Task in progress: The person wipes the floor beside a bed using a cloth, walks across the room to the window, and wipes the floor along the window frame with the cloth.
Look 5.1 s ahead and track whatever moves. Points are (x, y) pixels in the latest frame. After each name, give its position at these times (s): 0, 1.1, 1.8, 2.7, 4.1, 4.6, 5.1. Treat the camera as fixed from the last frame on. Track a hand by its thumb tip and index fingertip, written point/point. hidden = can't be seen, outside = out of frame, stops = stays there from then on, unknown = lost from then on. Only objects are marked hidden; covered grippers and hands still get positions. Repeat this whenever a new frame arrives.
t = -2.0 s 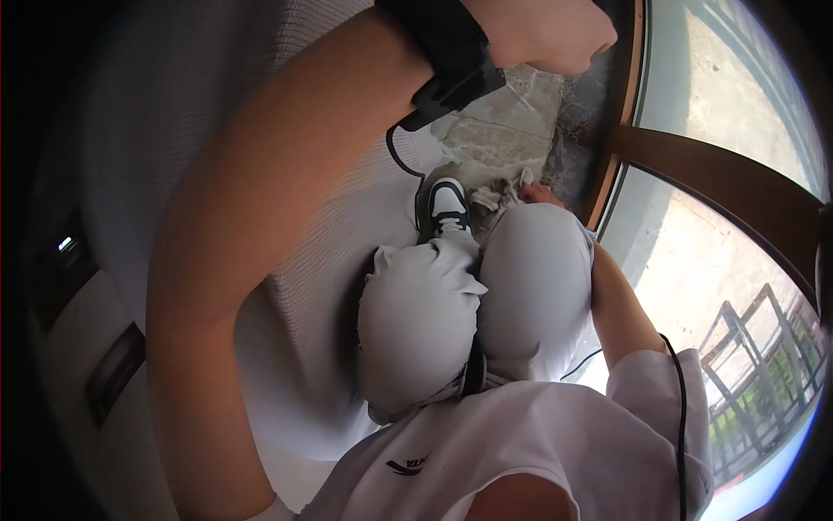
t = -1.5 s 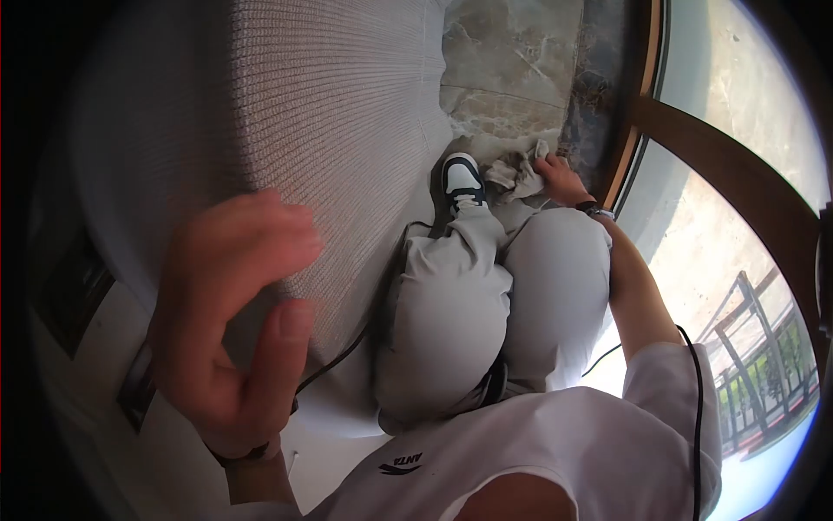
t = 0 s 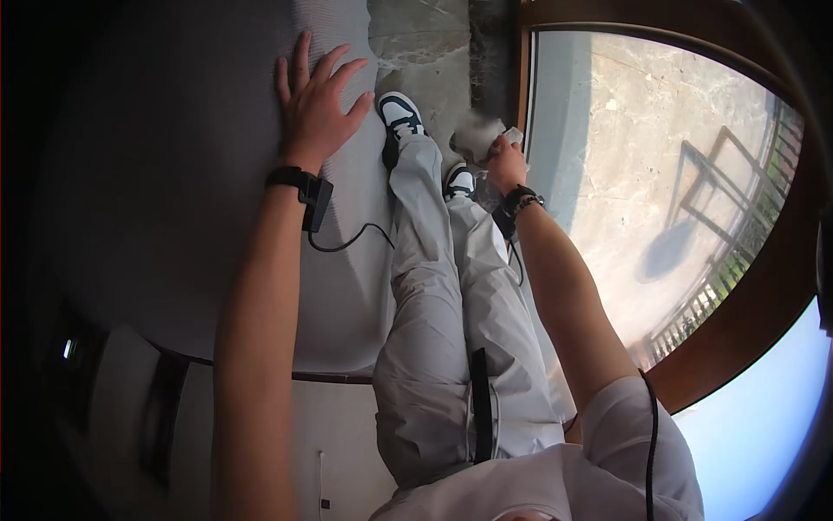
gray cleaning cloth: (480, 139) (486, 250) (488, 249) (493, 130) (488, 110) (476, 154) (461, 105)
left hand: (363, 94)/(361, 63) (406, 333)/(415, 325) (469, 261)/(484, 246) (487, 129)/(498, 120) (467, 105)/(485, 100) (466, 163)/(477, 157) (445, 106)/(459, 96)
right hand: (495, 159)/(495, 144) (502, 270)/(501, 257) (496, 254)/(494, 247) (499, 137)/(502, 127) (499, 144)/(506, 133) (483, 162)/(484, 154) (487, 145)/(492, 134)

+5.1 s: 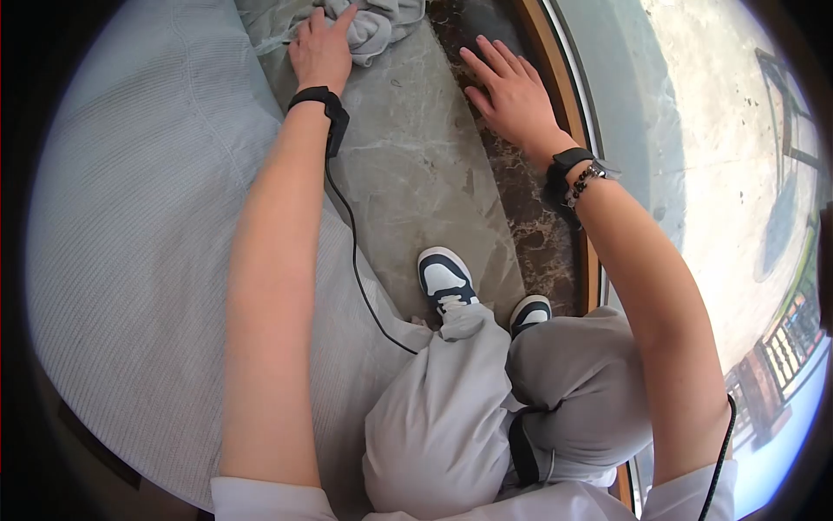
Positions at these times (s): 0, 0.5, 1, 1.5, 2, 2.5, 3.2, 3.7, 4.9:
gray cleaning cloth: (371, 25) (389, 49) (413, 161) (377, 80) (373, 45) (312, 85) (319, 86) (316, 76) (380, 57)
left hand: (334, 41)/(353, 7) (356, 75)/(376, 39) (415, 196)/(421, 165) (361, 96)/(386, 60) (363, 62)/(373, 28) (290, 84)/(307, 62) (287, 93)/(287, 86) (287, 81)/(291, 59) (351, 59)/(342, 27)
right hand: (471, 84)/(464, 48) (448, 92)/(435, 49) (451, 187)/(425, 160) (404, 107)/(391, 74) (398, 67)/(378, 40) (352, 107)/(335, 77) (350, 108)/(337, 81) (355, 114)/(341, 88) (443, 74)/(450, 45)

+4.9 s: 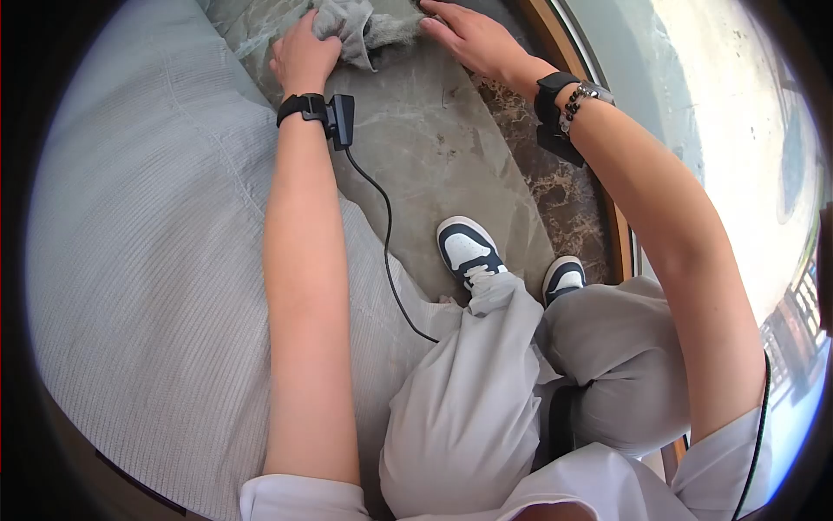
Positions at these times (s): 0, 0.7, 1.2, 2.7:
gray cleaning cloth: (357, 29) (483, 169) (477, 55) (343, 108)
left hand: (330, 39)/(315, 12) (471, 182)/(468, 154) (463, 68)/(449, 38) (335, 134)/(328, 109)
right hand: (422, 28)/(423, 3) (486, 162)/(487, 144) (496, 40)/(498, 24) (403, 98)/(395, 74)

